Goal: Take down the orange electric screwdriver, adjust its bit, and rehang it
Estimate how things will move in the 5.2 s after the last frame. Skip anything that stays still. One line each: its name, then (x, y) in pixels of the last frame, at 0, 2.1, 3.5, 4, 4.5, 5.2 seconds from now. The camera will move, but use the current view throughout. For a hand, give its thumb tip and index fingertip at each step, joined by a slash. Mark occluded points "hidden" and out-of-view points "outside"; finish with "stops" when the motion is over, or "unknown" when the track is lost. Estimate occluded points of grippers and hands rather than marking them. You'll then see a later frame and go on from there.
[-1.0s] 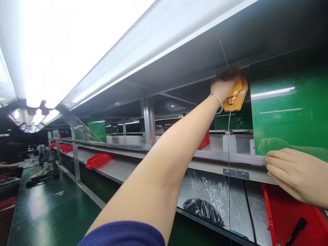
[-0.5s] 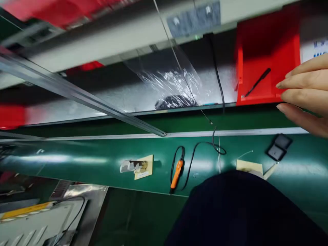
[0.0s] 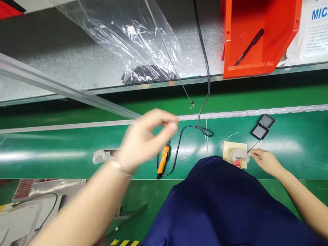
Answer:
orange electric screwdriver: (163, 159) (163, 159) (163, 159) (164, 156) (148, 172) (182, 180)
right hand: (253, 154)/(250, 155) (222, 158)/(220, 148) unknown

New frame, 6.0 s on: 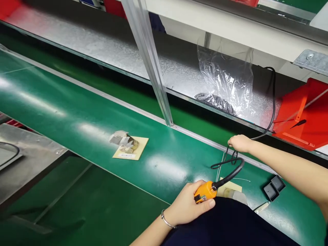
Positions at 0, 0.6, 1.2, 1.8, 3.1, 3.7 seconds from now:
orange electric screwdriver: (206, 193) (242, 183) (245, 203) (250, 215) (212, 155) (238, 184)
thin balancer cord with metal hook: (227, 152) outside outside outside hidden (297, 92)
left hand: (216, 204)/(207, 197) outside/(283, 207) outside outside (221, 167)/(219, 159) (298, 159)/(282, 173)
right hand: (232, 144)/(232, 148) outside outside outside unknown

